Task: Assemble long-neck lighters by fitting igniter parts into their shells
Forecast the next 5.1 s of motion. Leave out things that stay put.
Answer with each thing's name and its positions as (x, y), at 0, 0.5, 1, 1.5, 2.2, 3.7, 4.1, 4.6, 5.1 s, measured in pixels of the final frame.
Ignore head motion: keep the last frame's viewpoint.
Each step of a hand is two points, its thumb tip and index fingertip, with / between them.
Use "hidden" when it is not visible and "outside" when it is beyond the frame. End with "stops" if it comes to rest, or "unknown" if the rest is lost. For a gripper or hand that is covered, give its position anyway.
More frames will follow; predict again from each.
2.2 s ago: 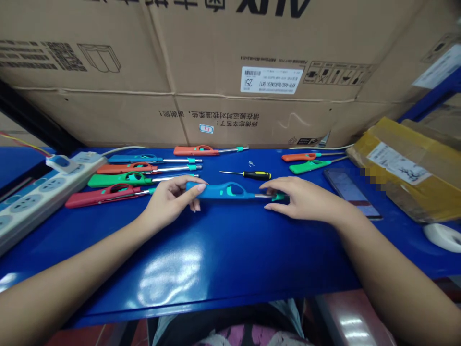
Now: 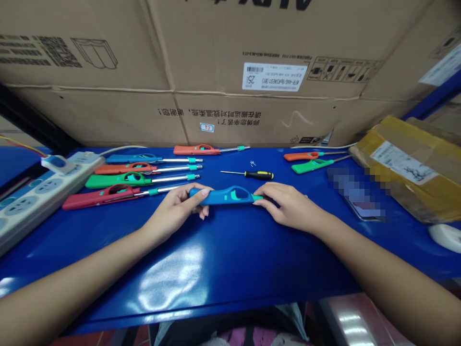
blue long-neck lighter: (229, 196) (237, 199) (243, 214) (244, 214) (260, 224) stops
black and yellow screwdriver: (254, 175) (254, 175) (256, 175) (286, 161) (305, 149) (282, 168) (270, 172) (267, 177) (265, 179)
tiny silver screw: hidden hidden hidden (252, 163) (244, 179) hidden (225, 201) (225, 209) (225, 214)
left hand: (214, 192)/(214, 194) (222, 211)/(227, 198) (225, 221)/(233, 205) (224, 220)/(231, 205) (236, 235)/(239, 212) (277, 268)/(273, 270) (228, 207)/(225, 199) (228, 213)/(227, 201) (228, 217)/(228, 203)
right hand: (256, 202)/(254, 202) (260, 183)/(259, 176) (264, 179)/(264, 174) (290, 162)/(287, 158) (320, 129)/(309, 139) (301, 144)/(292, 158) (282, 154)/(277, 159) (278, 160)/(277, 164) (271, 165)/(273, 167)

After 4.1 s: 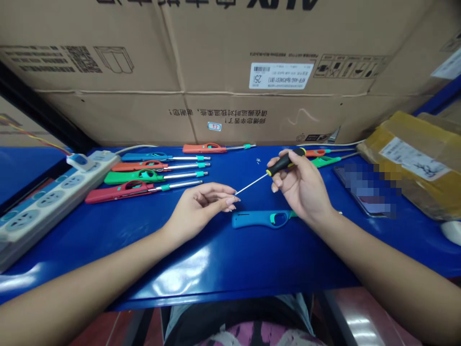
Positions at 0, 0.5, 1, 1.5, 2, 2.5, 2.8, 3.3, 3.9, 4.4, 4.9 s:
black and yellow screwdriver: (277, 167) (275, 172) (273, 173) (275, 177) (268, 189) (266, 191) (264, 192) (250, 199) (254, 191) (261, 194) (261, 197)
tiny silver screw: (234, 195) (234, 203) (234, 207) (234, 208) (238, 218) (238, 220) (239, 223) hidden hidden hidden hidden
left hand: (237, 200)/(234, 193) (237, 206)/(235, 196) (236, 210)/(236, 197) (239, 224)/(242, 203) (249, 235)/(250, 217) stops
right hand: (289, 149)/(284, 155) (285, 155)/(284, 159) (279, 159)/(280, 162) (279, 167)/(281, 165) (263, 190)/(269, 183) (257, 198)/(261, 172) (252, 198)/(255, 173) (241, 211)/(226, 192) (257, 192)/(241, 168) (258, 199)/(248, 183) (266, 197)/(244, 183)

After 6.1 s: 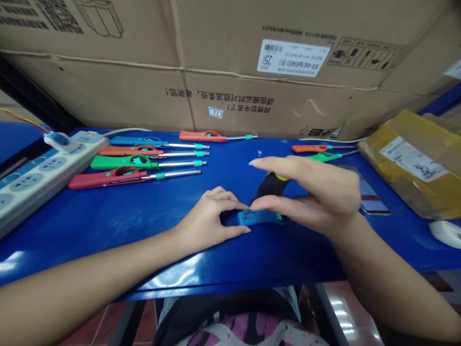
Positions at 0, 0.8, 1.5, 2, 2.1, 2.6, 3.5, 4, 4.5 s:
black and yellow screwdriver: (269, 187) (260, 186) (262, 195) (267, 191) (260, 191) (264, 192) (260, 185) (266, 187) (253, 194)
right hand: (264, 199)/(248, 159) (269, 191)/(248, 162) (275, 202)/(246, 179) (261, 205)/(247, 172) (268, 206)/(243, 170) (266, 202)/(250, 178) (266, 194)/(240, 165) (262, 196)/(246, 170) (258, 205)/(236, 176)

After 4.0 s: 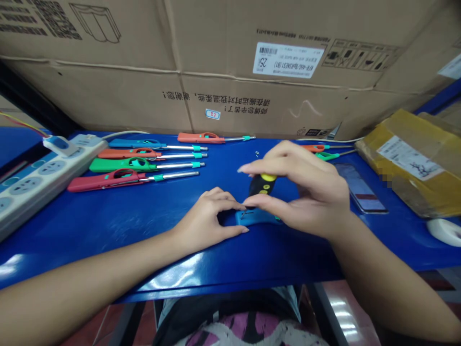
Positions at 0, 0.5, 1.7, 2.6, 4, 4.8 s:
blue long-neck lighter: (262, 217) (258, 218) (264, 215) (263, 214) (248, 212) (244, 181)
black and yellow screwdriver: (259, 187) (245, 195) (254, 187) (261, 188) (298, 137) (282, 159)
left hand: (248, 229)/(246, 212) (248, 226)/(244, 212) (248, 227)/(246, 209) (248, 225)/(247, 209) (229, 224)/(233, 203) (223, 184)/(221, 191)
right hand: (256, 196)/(239, 171) (252, 205)/(229, 177) (257, 190)/(235, 172) (251, 197)/(238, 180) (299, 135)/(308, 128) (266, 183)/(262, 180)

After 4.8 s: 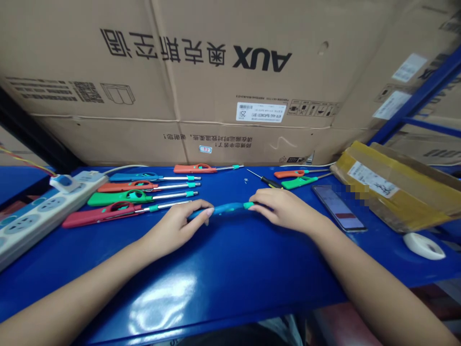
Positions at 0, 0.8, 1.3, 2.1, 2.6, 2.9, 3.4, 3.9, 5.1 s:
blue long-neck lighter: (232, 209) (294, 163) (294, 168) stops
orange lighter shell half: (195, 168) (195, 168) (195, 168) (200, 169) (203, 161) (216, 197) (234, 241) (223, 231) (222, 206)
orange lighter shell half: hidden hidden hidden hidden hidden hidden hidden (222, 244) (227, 232)
igniter assembly with fuel tank and metal neck: hidden hidden hidden hidden hidden hidden hidden (221, 242) (222, 222)
small green plastic trigger: hidden hidden hidden hidden hidden (218, 196) (236, 239) (235, 239) (237, 230)
left hand: (214, 212)/(213, 219) (291, 164)/(284, 161) (287, 169)/(286, 161) (197, 174)/(197, 170) (199, 164)/(202, 159) (209, 206)/(215, 197) (229, 253)/(231, 223) (207, 232)/(211, 226) (208, 232)/(213, 224)
right hand: (253, 209)/(250, 206) (244, 204)/(240, 206) (244, 205)/(240, 206) (244, 179)/(236, 172) (241, 164)/(238, 165) (271, 201)/(265, 203) (292, 239)/(289, 230) (250, 240)/(258, 240) (246, 230)/(240, 221)

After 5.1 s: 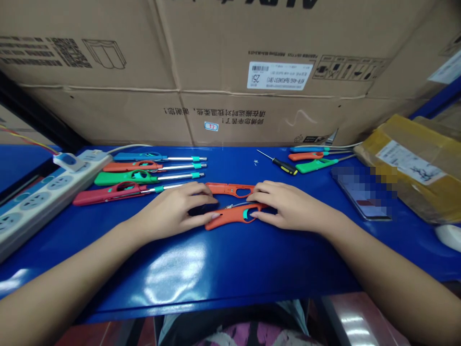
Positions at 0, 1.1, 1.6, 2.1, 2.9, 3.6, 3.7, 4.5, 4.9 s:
orange lighter shell half: (234, 215) (242, 222) (240, 225) (240, 225) (240, 225) (242, 237) stops
small green plastic trigger: (246, 214) (239, 204) (249, 204) (249, 204) (249, 204) (249, 204) (249, 204) (257, 196) (257, 196)
left hand: (215, 215)/(219, 207) (217, 230)/(231, 228) (216, 210)/(214, 205) (214, 207)/(215, 202) (216, 211)/(218, 207) (221, 244)/(223, 227) (220, 232)/(222, 222) (219, 208)/(223, 202) (223, 251)/(226, 234)
right hand: (255, 214)/(248, 205) (257, 234)/(243, 213) (275, 205)/(273, 201) (269, 200)/(271, 198) (272, 216)/(272, 212) (261, 209)/(261, 204) (256, 205)/(256, 201) (269, 191)/(266, 193) (271, 215)/(275, 215)

